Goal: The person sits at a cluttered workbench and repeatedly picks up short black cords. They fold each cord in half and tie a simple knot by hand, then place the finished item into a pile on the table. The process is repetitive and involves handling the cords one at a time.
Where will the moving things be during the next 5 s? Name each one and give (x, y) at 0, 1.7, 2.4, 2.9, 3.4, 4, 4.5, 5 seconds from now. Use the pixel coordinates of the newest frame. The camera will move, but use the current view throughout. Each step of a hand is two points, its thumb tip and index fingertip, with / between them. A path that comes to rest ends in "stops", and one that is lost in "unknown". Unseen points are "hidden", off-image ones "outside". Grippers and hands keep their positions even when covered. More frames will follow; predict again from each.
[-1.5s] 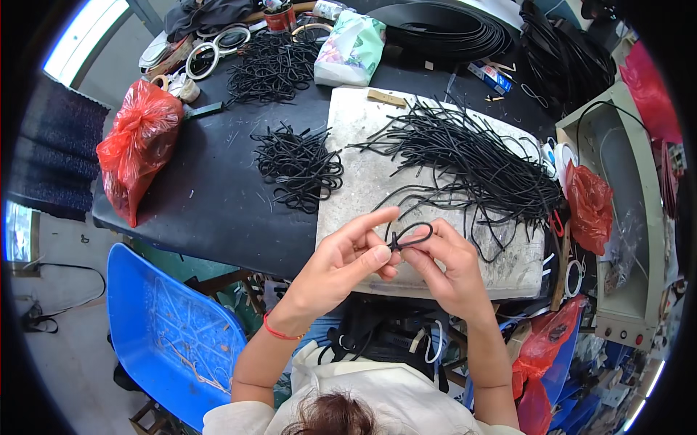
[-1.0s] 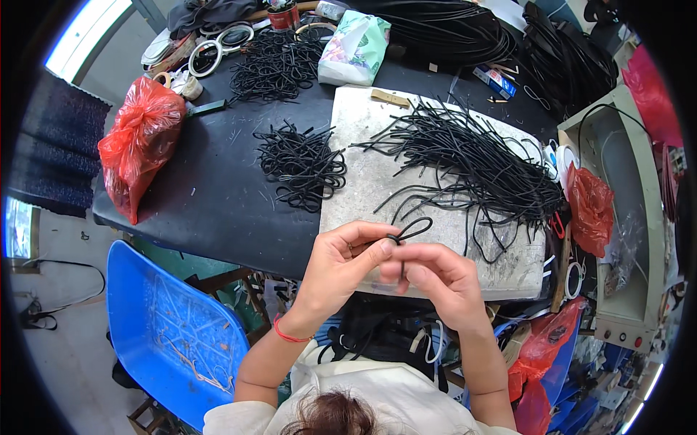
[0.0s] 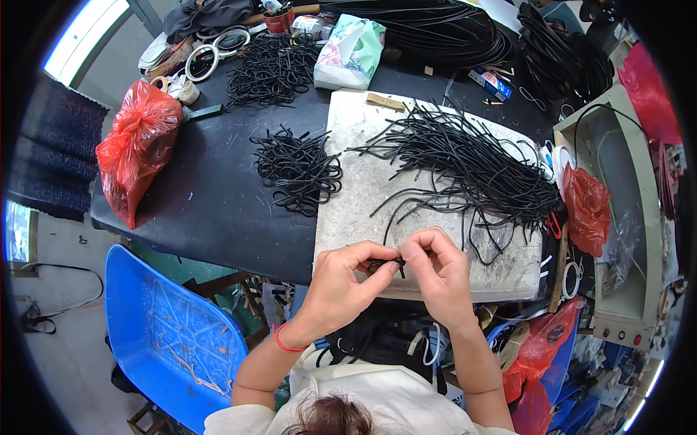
short black cord: (399, 262) (409, 264) (398, 252) (408, 263) (400, 246) (396, 241) (411, 254) (410, 245)
left hand: (392, 265)/(394, 255) (404, 278)/(404, 275) (400, 250)/(409, 247) (406, 266)/(415, 264) (394, 254)/(395, 241) (392, 248)/(393, 250) (404, 259)/(407, 255) (403, 255)/(401, 248)
right hand: (399, 258)/(403, 245) (413, 242)/(419, 259) (414, 241)/(411, 228) (417, 230)/(409, 248) (413, 254)/(410, 247) (416, 243)/(407, 240) (431, 230)/(427, 244) (423, 233)/(422, 254)

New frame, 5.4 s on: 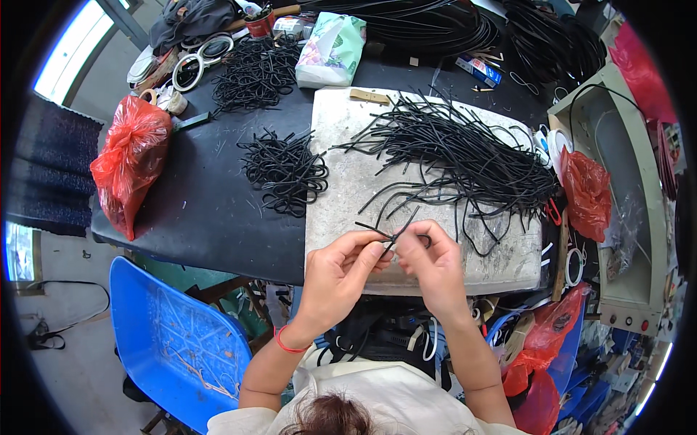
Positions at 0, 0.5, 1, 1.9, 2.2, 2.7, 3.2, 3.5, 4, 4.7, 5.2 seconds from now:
short black cord: (392, 239) (353, 212) hidden hidden hidden hidden hidden hidden hidden hidden hidden
short black cord: (397, 194) (397, 194) (393, 198) (385, 205) (397, 200) (355, 206) (369, 224) (358, 216) (374, 228) (382, 233) (393, 258)
left hand: (377, 245)/(384, 239) (340, 217)/(342, 212) (371, 217)/(370, 188) (364, 217)/(367, 205) (356, 236)/(365, 230) (356, 219)/(365, 215) (362, 231)/(375, 232) (353, 228)/(357, 223) (367, 240)/(376, 224) (373, 249)/(372, 229) (383, 267)/(372, 226)
right hand: (405, 236)/(399, 235) (398, 230)/(400, 221) (408, 197)/(407, 184) (400, 211)/(399, 198) (437, 185)/(435, 171) (381, 228)/(373, 211) (393, 235)/(387, 223) (401, 243)/(397, 230) (395, 258)/(383, 240) (383, 248)/(389, 249) (398, 232)/(397, 231)

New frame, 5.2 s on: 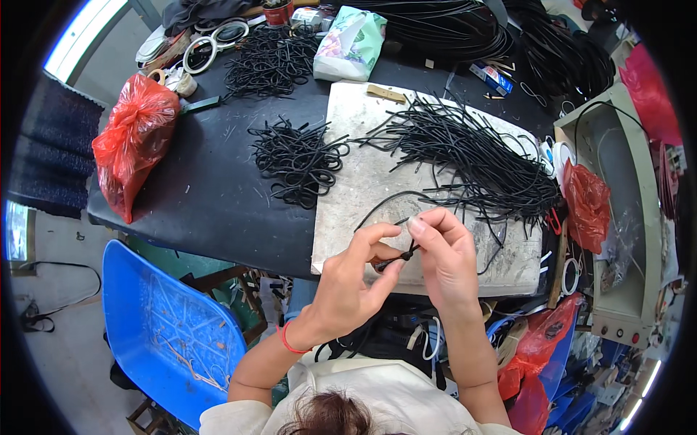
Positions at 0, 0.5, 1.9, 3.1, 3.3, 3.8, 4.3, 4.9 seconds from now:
short black cord: (406, 254) (397, 256) (401, 252) (407, 260) (403, 260) (404, 239) (388, 243) (394, 244)
left hand: (393, 263)/(386, 222) (393, 261)/(392, 255) (400, 251)/(406, 252) (401, 274)/(404, 260) (402, 276)/(403, 263) (393, 247)/(396, 239) (371, 241)/(383, 239) (370, 243)/(383, 240)
right hand: (412, 229)/(410, 228) (405, 238)/(401, 244) (415, 232)/(405, 234) (414, 241)/(422, 256) (409, 245)/(420, 258) (418, 228)/(414, 242) (414, 247)/(407, 238) (412, 239)/(400, 236)

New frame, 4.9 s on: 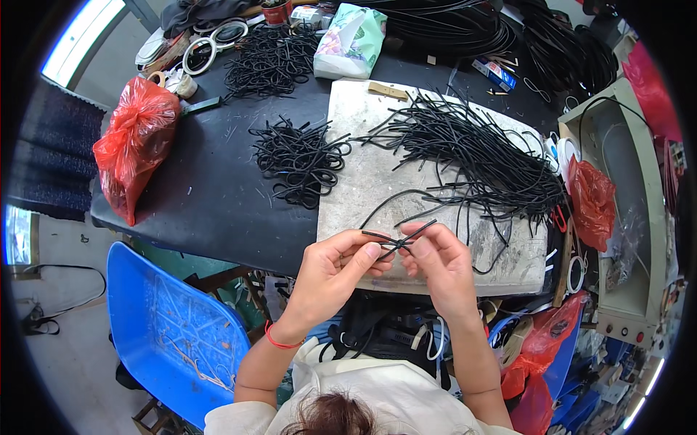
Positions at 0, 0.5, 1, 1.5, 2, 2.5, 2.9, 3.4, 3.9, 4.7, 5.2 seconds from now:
short black cord: (411, 190) (411, 190) (398, 193) (389, 199) (372, 187) (365, 212) (364, 209) (373, 227) (379, 227) (389, 227) (381, 246)
left hand: (373, 243)/(387, 240) (354, 229)/(381, 237) (363, 199)/(364, 174) (361, 221)/(364, 206) (371, 225)/(383, 215) (364, 219)/(375, 213) (361, 217)/(373, 211) (370, 229)/(380, 231) (378, 251)/(378, 243) (379, 238)/(381, 217) (382, 251)/(367, 214)
right hand: (417, 239)/(404, 236) (439, 227)/(400, 233) (411, 200)/(412, 187) (404, 205)/(405, 193) (407, 207)/(407, 193) (393, 230)/(391, 217) (391, 228)/(393, 219) (396, 236)/(391, 220) (417, 255)/(407, 241) (393, 250)/(392, 243) (388, 244)/(399, 222)

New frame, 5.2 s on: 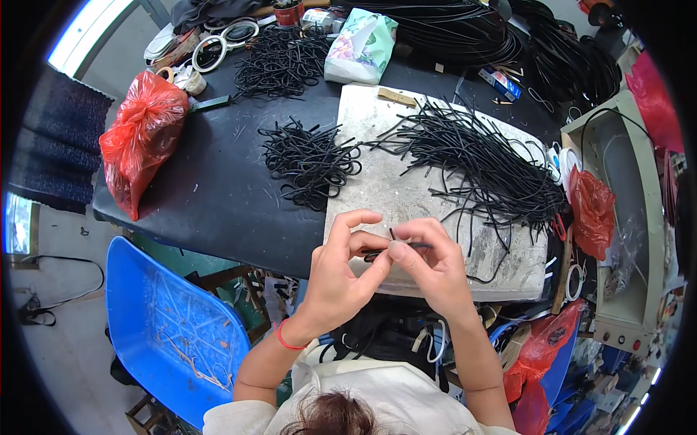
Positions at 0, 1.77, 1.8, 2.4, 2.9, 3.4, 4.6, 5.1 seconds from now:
short black cord: (388, 248) (413, 228) (412, 227) (417, 250) (402, 224) (403, 233) (413, 245) (399, 236)
left hand: (388, 254)/(375, 217) (405, 249)/(401, 231) (409, 243)/(404, 223) (413, 251)/(416, 252) (397, 228)/(401, 219) (400, 238)/(399, 241) (410, 255)/(410, 252) (385, 238)/(397, 238)
right hand: (395, 247)/(405, 225) (431, 206)/(429, 234) (431, 205)/(427, 231) (427, 213)/(416, 233) (431, 220)/(419, 220) (414, 243)/(408, 236) (421, 232)/(421, 249) (429, 223)/(408, 238)

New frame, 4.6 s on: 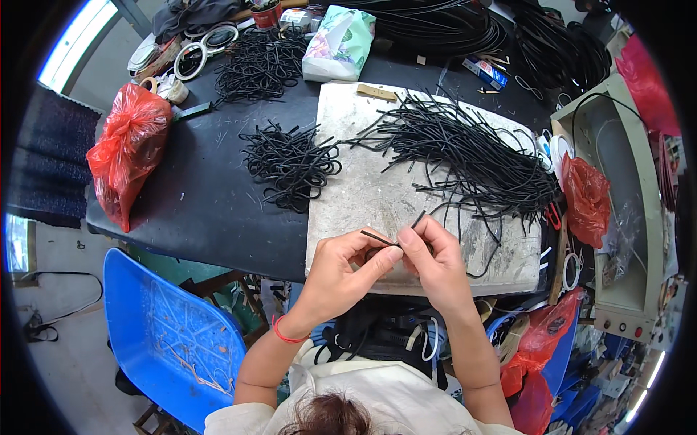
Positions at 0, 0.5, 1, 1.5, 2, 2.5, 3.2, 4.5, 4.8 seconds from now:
short black cord: (397, 244) (383, 234) (356, 223) hidden hidden hidden hidden hidden hidden
short black cord: (449, 203) (449, 203) (449, 203) (414, 221) (393, 177) (373, 208) (379, 210) stops
left hand: (394, 253)/(395, 250) (369, 237)/(381, 236) (346, 218)/(350, 221) (394, 231)/(399, 215) (374, 234)/(383, 228) (366, 225)/(370, 213) (372, 219)/(384, 219) (372, 228)/(374, 214) (372, 232)/(372, 217)
right hand: (404, 229)/(407, 246) (413, 220)/(393, 236) (414, 229)/(400, 232) (434, 229)/(429, 217) (428, 201)/(432, 191) (383, 228)/(379, 213) (392, 215)/(399, 209) (388, 234)/(388, 231) (383, 225)/(387, 230)

